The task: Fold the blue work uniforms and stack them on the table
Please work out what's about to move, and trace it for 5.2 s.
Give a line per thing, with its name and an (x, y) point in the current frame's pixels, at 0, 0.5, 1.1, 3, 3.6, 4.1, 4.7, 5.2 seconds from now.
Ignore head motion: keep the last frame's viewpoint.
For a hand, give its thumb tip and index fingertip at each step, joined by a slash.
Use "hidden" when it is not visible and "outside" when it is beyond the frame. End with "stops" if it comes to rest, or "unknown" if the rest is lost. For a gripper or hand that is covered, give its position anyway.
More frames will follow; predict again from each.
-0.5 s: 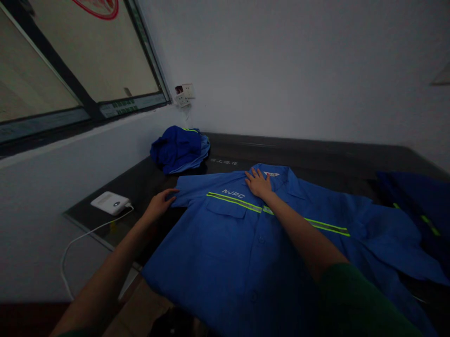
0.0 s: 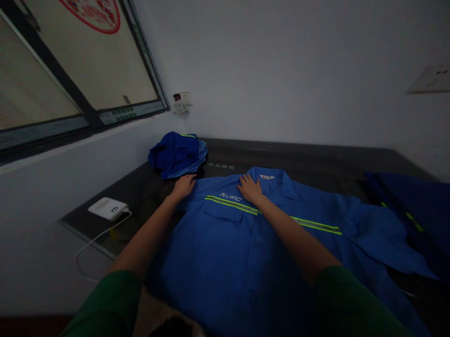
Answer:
left hand: (195, 183)/(198, 178) (187, 178)/(183, 179) (183, 180)/(183, 177) (200, 182)/(197, 177) (301, 195)/(300, 186) unknown
right hand: (238, 185)/(240, 177) (239, 186)/(239, 179) (241, 186)/(241, 179) (289, 199)/(285, 189) (372, 214)/(370, 208) (426, 212)/(429, 214) (403, 268)/(395, 247) (427, 284)/(428, 243)

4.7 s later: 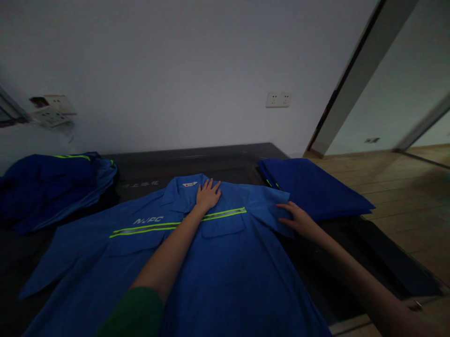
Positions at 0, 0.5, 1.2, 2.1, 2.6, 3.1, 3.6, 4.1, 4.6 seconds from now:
blue work shirt with reflective stripes: (190, 256) (190, 257) (186, 266) (191, 254) (198, 245) (202, 247) (202, 247) (210, 250) (209, 257)
left hand: (220, 190)/(220, 182) (221, 190)/(220, 182) (183, 196)/(187, 189) (150, 193)/(149, 195) (159, 188)/(158, 185) (178, 194)/(178, 183) outside/(16, 293) outside outside
right hand: (279, 219)/(275, 207) (289, 223)/(286, 198) (242, 218)/(237, 208) (251, 183)/(254, 183) (249, 178)/(250, 175) (215, 194)/(215, 185) (208, 189)/(206, 181) (83, 259)/(81, 242) (103, 217)/(111, 213)

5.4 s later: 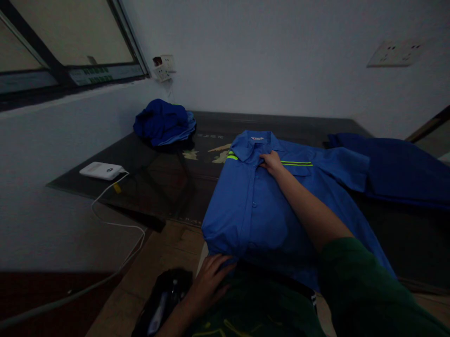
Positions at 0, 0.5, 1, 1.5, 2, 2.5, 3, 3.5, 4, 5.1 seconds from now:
blue work shirt with reflective stripes: (274, 206) (275, 206) (275, 205) (278, 204) (271, 199) (266, 197) (268, 201) (266, 199) (268, 200) (272, 196)
left hand: (223, 282)/(234, 269) (214, 244)/(216, 241) (211, 250)/(212, 249) (199, 235)/(200, 231) (247, 135)/(252, 136) (244, 135)/(240, 142) (245, 141)/(240, 143) (247, 151)/(247, 144) (238, 155)/(234, 147) (223, 241)/(226, 217)
right hand: (259, 156)/(260, 149) (249, 153)/(243, 149) (270, 142)/(274, 135) (273, 156)/(270, 146) (269, 165)/(267, 157) (271, 165)/(269, 153) (270, 174)/(265, 166) (268, 172)/(263, 168) (265, 159)/(263, 163) (233, 139)/(236, 138)

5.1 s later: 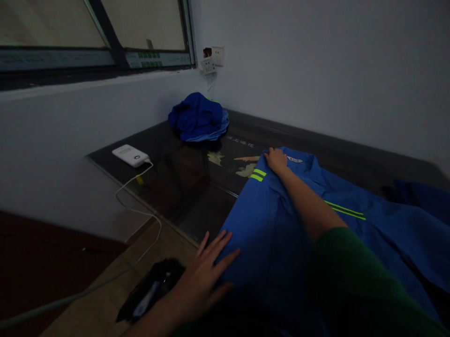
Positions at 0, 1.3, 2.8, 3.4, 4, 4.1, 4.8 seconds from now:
blue work shirt with reflective stripes: (295, 234) (303, 255) (307, 270) (303, 256) (302, 254) (302, 254) (302, 247)
left hand: (229, 284)/(239, 255) (222, 289)/(219, 274) (200, 320)/(211, 304) (209, 325)/(232, 312) (231, 310)/(245, 284) (230, 311)/(246, 284) (282, 180)/(288, 178)
right hand: (265, 154)/(269, 152) (272, 225)/(268, 218) (291, 177)/(284, 174) (285, 211)/(287, 206) (271, 266)/(262, 255) (271, 268)/(262, 256) (285, 203)/(292, 194)

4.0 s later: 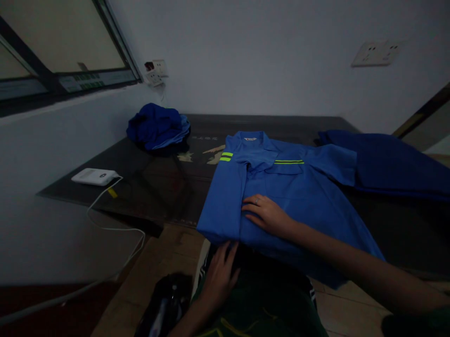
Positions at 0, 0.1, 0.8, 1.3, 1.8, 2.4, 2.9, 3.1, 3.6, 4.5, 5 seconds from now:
blue work shirt with reflective stripes: (269, 200) (269, 201) (268, 196) (266, 192) (267, 189) (267, 188) (268, 193) stops
left hand: (232, 268)/(237, 243) (232, 269)/(238, 244) (238, 151)/(243, 149) (241, 149)/(238, 144) (234, 138)/(228, 140) (240, 149)/(242, 150) (235, 161)/(242, 160) (237, 161)/(241, 162) (241, 168)/(240, 168) (242, 169)/(242, 170) (241, 169)/(243, 159)
right hand: (247, 215)/(240, 211) (248, 216)/(240, 212) (250, 170)/(252, 162) (261, 169)/(256, 169) (263, 177)/(256, 177) (264, 174)/(261, 173) (243, 166)/(239, 165) (245, 165)/(242, 164) (245, 173)/(242, 171) (251, 180)/(246, 179) (245, 180)/(240, 173)

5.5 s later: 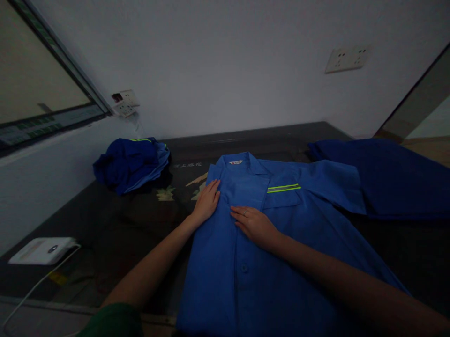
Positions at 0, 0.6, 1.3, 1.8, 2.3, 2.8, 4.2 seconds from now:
left hand: (219, 192)/(222, 182) (213, 197)/(220, 185) (213, 196)/(222, 188) (212, 197)/(224, 191) (212, 197)/(224, 191) (225, 201)/(232, 196) (237, 192)/(236, 189)
right hand: (237, 223)/(229, 216) (219, 195)/(222, 193) unknown

